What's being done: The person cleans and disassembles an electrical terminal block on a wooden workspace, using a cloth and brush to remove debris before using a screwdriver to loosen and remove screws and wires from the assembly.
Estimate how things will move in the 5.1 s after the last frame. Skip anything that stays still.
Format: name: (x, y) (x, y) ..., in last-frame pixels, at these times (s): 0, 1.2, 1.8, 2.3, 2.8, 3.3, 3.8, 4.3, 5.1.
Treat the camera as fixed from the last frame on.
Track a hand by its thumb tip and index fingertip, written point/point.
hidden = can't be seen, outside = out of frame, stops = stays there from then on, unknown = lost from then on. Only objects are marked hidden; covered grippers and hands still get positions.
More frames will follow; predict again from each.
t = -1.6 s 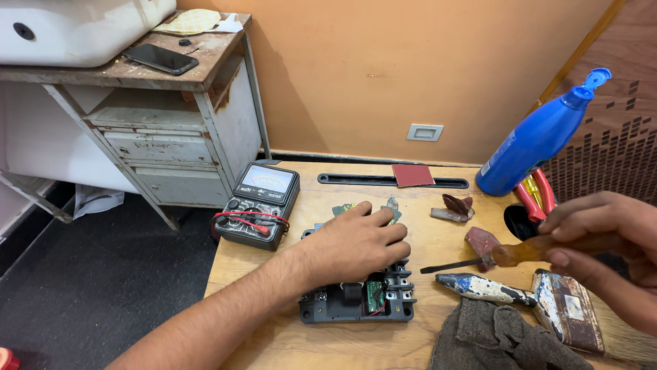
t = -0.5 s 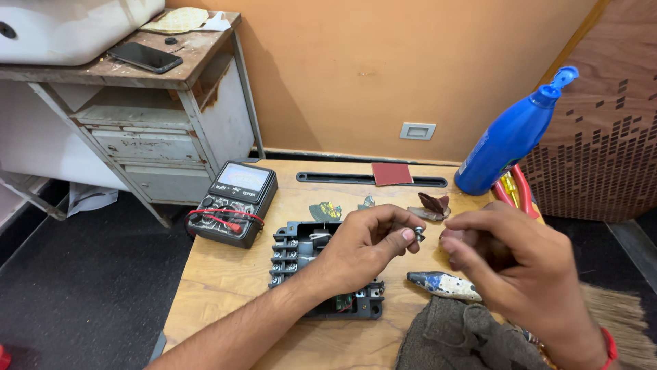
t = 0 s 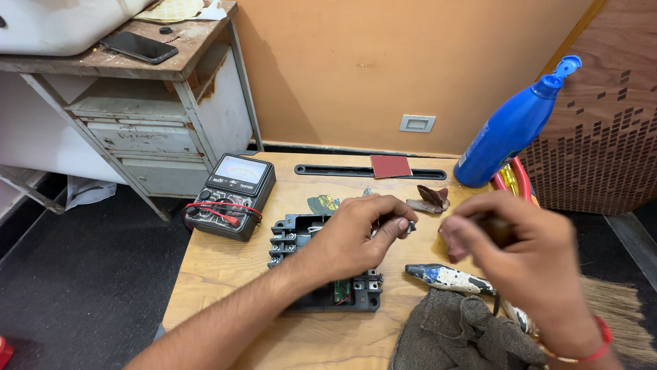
amber-handled flathead screwdriver: (495, 232) (443, 236) (410, 245) (389, 252) (382, 257) (373, 258) (380, 265) (376, 265) (386, 250)
small terminal screw with washer: (411, 227) (384, 279) stops
left hand: (406, 227)/(412, 223) (349, 312)/(378, 227) (342, 311)/(377, 233) (344, 313)/(380, 236) (343, 316)/(384, 238) (341, 320)/(381, 245) (342, 318)/(381, 242) (350, 317)/(380, 246) (382, 275)/(383, 265)
right hand: (451, 219)/(456, 212) (544, 170)/(515, 210) (477, 172)/(464, 218) (402, 177)/(400, 220) (393, 191)/(418, 221) (371, 185)/(391, 222) (392, 199)/(407, 234) (409, 217)/(438, 237) (415, 238)/(382, 205)

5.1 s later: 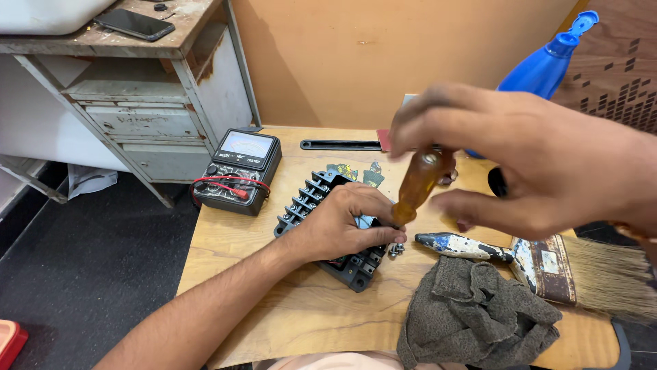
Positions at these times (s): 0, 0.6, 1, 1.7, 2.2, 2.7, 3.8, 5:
right hand: (438, 191)/(404, 159) (435, 192)/(406, 152) (431, 185)/(405, 160) (424, 194)/(405, 164) (406, 186)/(392, 161) (415, 179)/(399, 140) (415, 189)/(410, 149) (456, 188)/(414, 161)

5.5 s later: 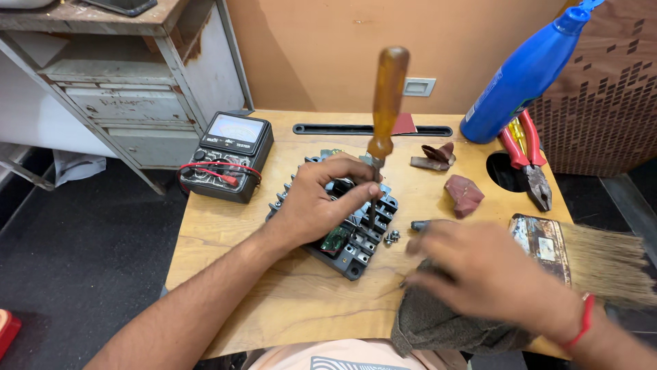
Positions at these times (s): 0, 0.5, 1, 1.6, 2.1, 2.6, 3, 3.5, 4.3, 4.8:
amber-handled flathead screwdriver: (381, 146) (377, 146) (370, 141) (374, 145) (373, 144) (377, 160) (374, 159) (375, 161) (359, 169) (350, 163)
left hand: (373, 193)/(374, 184) (368, 191)/(368, 183) (361, 186)/(360, 178) (363, 189)/(360, 181) (363, 188)/(361, 177) (367, 195)/(365, 185) (366, 195)/(366, 186) (365, 195)/(367, 185) (359, 204)/(357, 195) (352, 195)/(344, 193)
right hand: (417, 276)/(418, 246) (405, 277)/(403, 269) (403, 244)/(398, 236) (385, 253)/(382, 238) (386, 247)/(386, 240) stops

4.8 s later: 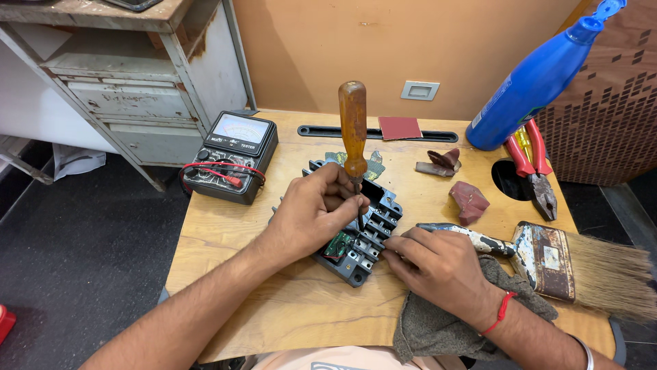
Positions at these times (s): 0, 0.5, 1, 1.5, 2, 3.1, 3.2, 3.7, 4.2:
flat metal contact strip: hidden hidden (401, 246) (407, 214) (406, 217) hidden hidden hidden hidden
left hand: (356, 198)/(347, 197) (361, 202)/(359, 188) (359, 197)/(354, 187) (354, 194)/(351, 182) (358, 206)/(348, 200) stops
right hand: (387, 255)/(391, 245) (387, 254)/(391, 242) (413, 255)/(425, 256) (427, 219)/(422, 214) (398, 252)/(398, 244) (376, 242)/(376, 231) (378, 250)/(376, 236) (382, 254)/(381, 246) (378, 249)/(374, 237)

